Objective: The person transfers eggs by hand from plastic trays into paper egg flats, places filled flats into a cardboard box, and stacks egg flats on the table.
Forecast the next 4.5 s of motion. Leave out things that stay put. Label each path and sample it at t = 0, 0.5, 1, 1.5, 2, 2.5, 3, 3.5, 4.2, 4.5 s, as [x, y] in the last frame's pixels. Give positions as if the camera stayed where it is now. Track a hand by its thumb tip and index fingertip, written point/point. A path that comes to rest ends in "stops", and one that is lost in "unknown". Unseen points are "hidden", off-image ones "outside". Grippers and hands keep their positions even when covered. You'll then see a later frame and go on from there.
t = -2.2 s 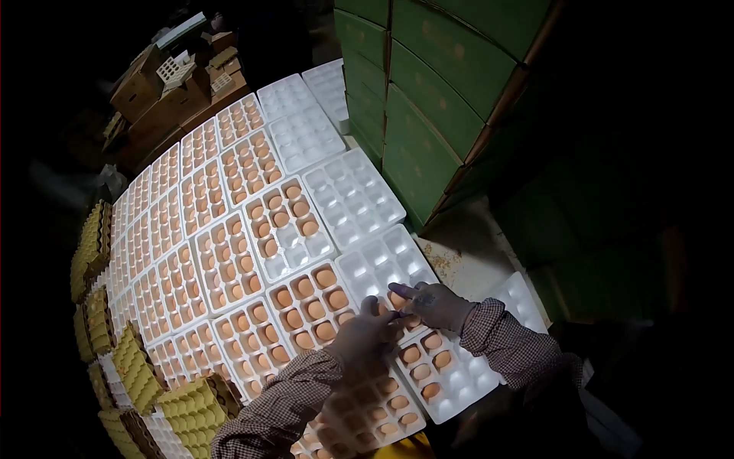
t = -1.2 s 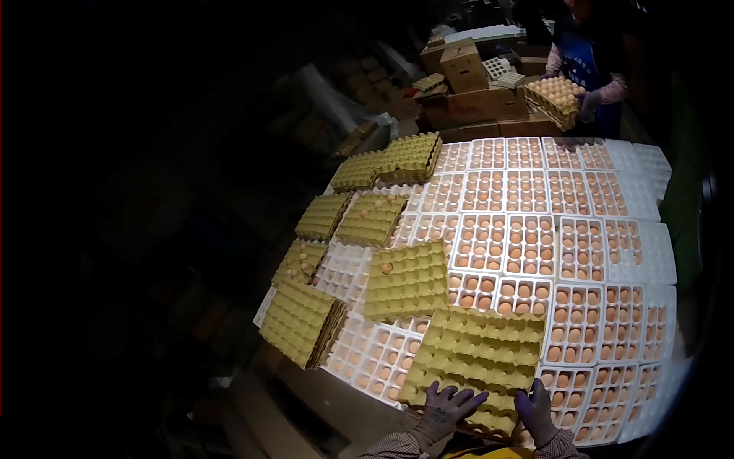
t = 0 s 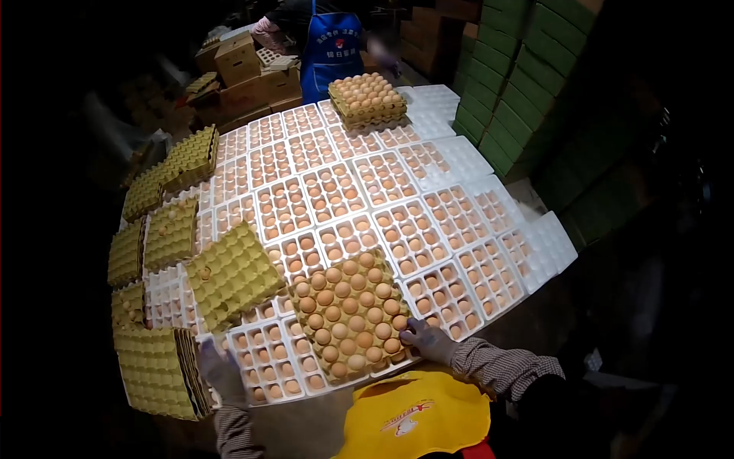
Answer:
yellow paper egg flat: [351, 314] [351, 314] [351, 314] [351, 314] [351, 314] [351, 314] [351, 314] [351, 314] [397, 267] [463, 258]
handful of brown eggs: hidden [396, 315] [394, 297] [470, 298] [549, 270] [561, 255] [542, 241] hidden hidden hidden
handful of brown eggs: hidden [383, 334] [377, 323] [367, 308] [500, 290] [537, 260] [538, 239] hidden hidden hidden
left hand: [225, 354]/[211, 343] [399, 346]/[392, 338] [393, 331]/[390, 326] [378, 314]/[373, 311] [507, 298]/[495, 285] [545, 273]/[541, 262] [544, 244]/[545, 231] [277, 311]/[262, 318] [362, 276]/[363, 275] [438, 268]/[436, 271]
right hand: [413, 352]/[403, 336] [400, 331]/[396, 323] [392, 301]/[393, 288] [471, 291]/[459, 293] [544, 281]/[548, 272] [557, 258]/[556, 254] [547, 248]/[548, 239] [384, 305]/[383, 295] [427, 284]/[427, 259] [488, 260]/[488, 246]

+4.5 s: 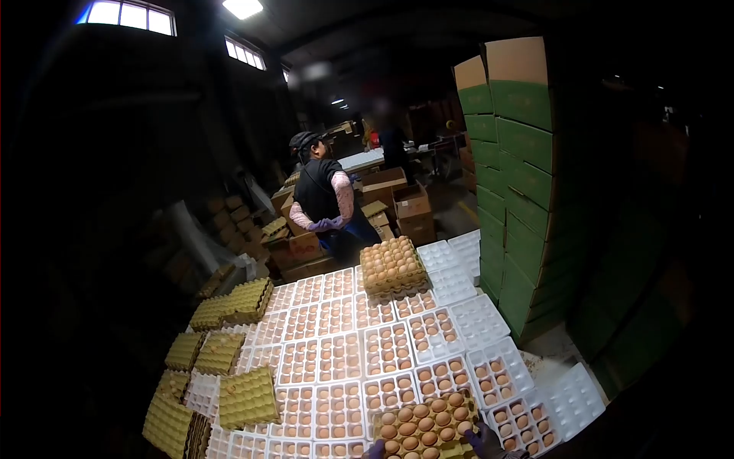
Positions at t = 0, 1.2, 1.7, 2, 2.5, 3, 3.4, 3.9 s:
yellow paper egg flat: [428, 434] [443, 441] stops

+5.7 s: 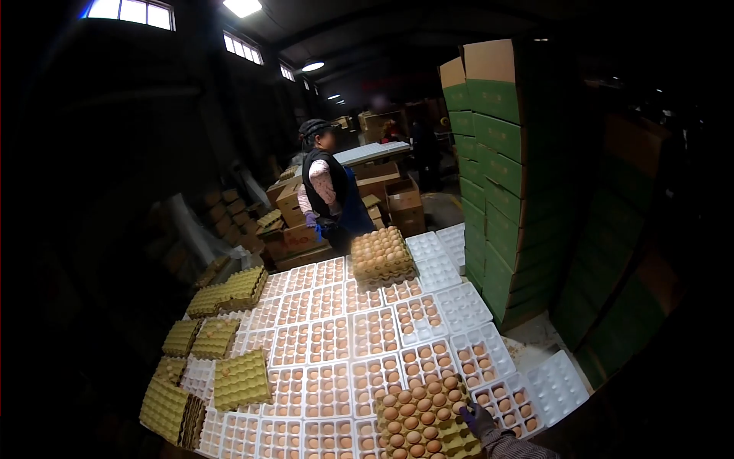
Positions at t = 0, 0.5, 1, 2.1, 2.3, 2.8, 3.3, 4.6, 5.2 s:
handful of brown eggs: hidden hidden hidden hidden [434, 448] [434, 448] [430, 439] [511, 363] [502, 353]
handful of brown eggs: hidden hidden hidden hidden [409, 457] [409, 457] outside [462, 387] [487, 338]

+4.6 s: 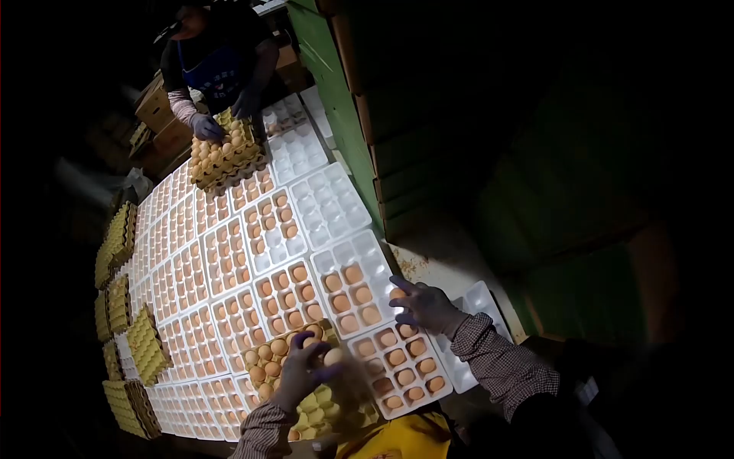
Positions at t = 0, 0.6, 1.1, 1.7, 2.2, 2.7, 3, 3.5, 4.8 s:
handful of brown eggs: [400, 301] [390, 277] [383, 281] stops
handful of brown eggs: [323, 350] [365, 256] [346, 250] stops
handful of brown eggs: hidden hidden hidden [304, 368] [306, 364] [323, 359] [321, 338] [327, 263] [461, 317]
handful of brown eggs: hidden hidden hidden [271, 376] [268, 371] [282, 367] [282, 363] [288, 356] [443, 333]
left hand: [340, 361]/[327, 343] [379, 271]/[376, 255] [354, 242]/[342, 225] [294, 395]/[287, 379] [286, 380]/[277, 366] [300, 372]/[290, 359] [300, 376]/[289, 357] [302, 369]/[287, 354] [463, 354]/[461, 341]
right hand: [400, 325]/[393, 309] [393, 272]/[395, 255] [384, 277]/[382, 259] [308, 388]/[298, 379] [307, 393]/[297, 379] [329, 381]/[318, 372] [325, 361]/[318, 349] [321, 268]/[324, 256] [475, 322]/[473, 309]

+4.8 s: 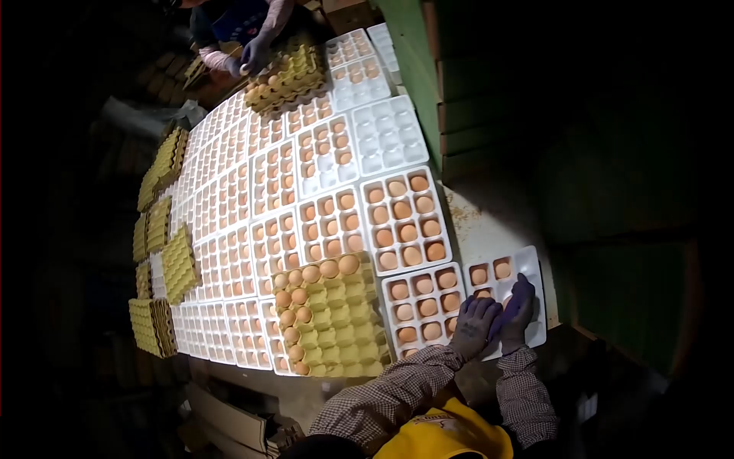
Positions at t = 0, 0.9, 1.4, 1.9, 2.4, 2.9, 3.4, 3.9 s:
handful of brown eggs: [338, 267] [309, 269] [303, 312] [316, 304] [311, 292] [520, 355] [535, 335] [539, 317]
handful of brown eggs: [292, 279] [280, 276] [268, 287] [286, 292] [283, 278] [300, 298] [513, 333] [516, 316]
left hand: [496, 321]/[497, 306] [274, 277]/[277, 273] [254, 290]/[262, 280] [285, 304]/[287, 296] [296, 299]/[296, 295] [312, 314]/[305, 298] [510, 357]/[518, 337] [523, 327]/[532, 310]
right hand: [516, 290]/[517, 275] [307, 268]/[314, 260] [303, 327]/[298, 313] [304, 324]/[307, 309] [302, 310]/[308, 303] [497, 361]/[513, 348] [526, 349]/[528, 340] [546, 319]/[553, 305]

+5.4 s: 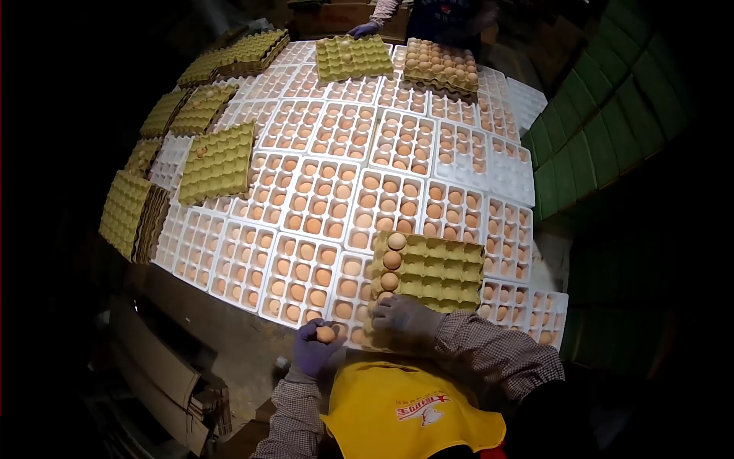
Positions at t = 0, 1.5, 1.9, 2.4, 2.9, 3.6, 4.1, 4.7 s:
yellow paper egg flat: [427, 285] [427, 285] [427, 285] [427, 285] [427, 285] [427, 285] [417, 293] [384, 266]
handful of brown eggs: [326, 334] [395, 284] [505, 205] [503, 175] [504, 183] [504, 183] [504, 183] hidden
handful of brown eggs: [383, 302] [570, 308] [540, 221] [525, 184] [553, 334] [543, 355] hidden hidden
left hand: [333, 326]/[337, 325] [413, 285]/[411, 277] [515, 208]/[504, 205] [514, 177]/[514, 171] [503, 221]/[506, 211] [479, 313]/[479, 298] [396, 324]/[372, 307] [326, 287]/[326, 277]
right hand: [384, 331]/[377, 322] [567, 309]/[576, 306] [540, 225]/[545, 213] [523, 189]/[524, 179] [560, 338]/[564, 333] [542, 356]/[541, 356] [550, 338]/[558, 333] [451, 321]/[469, 301]

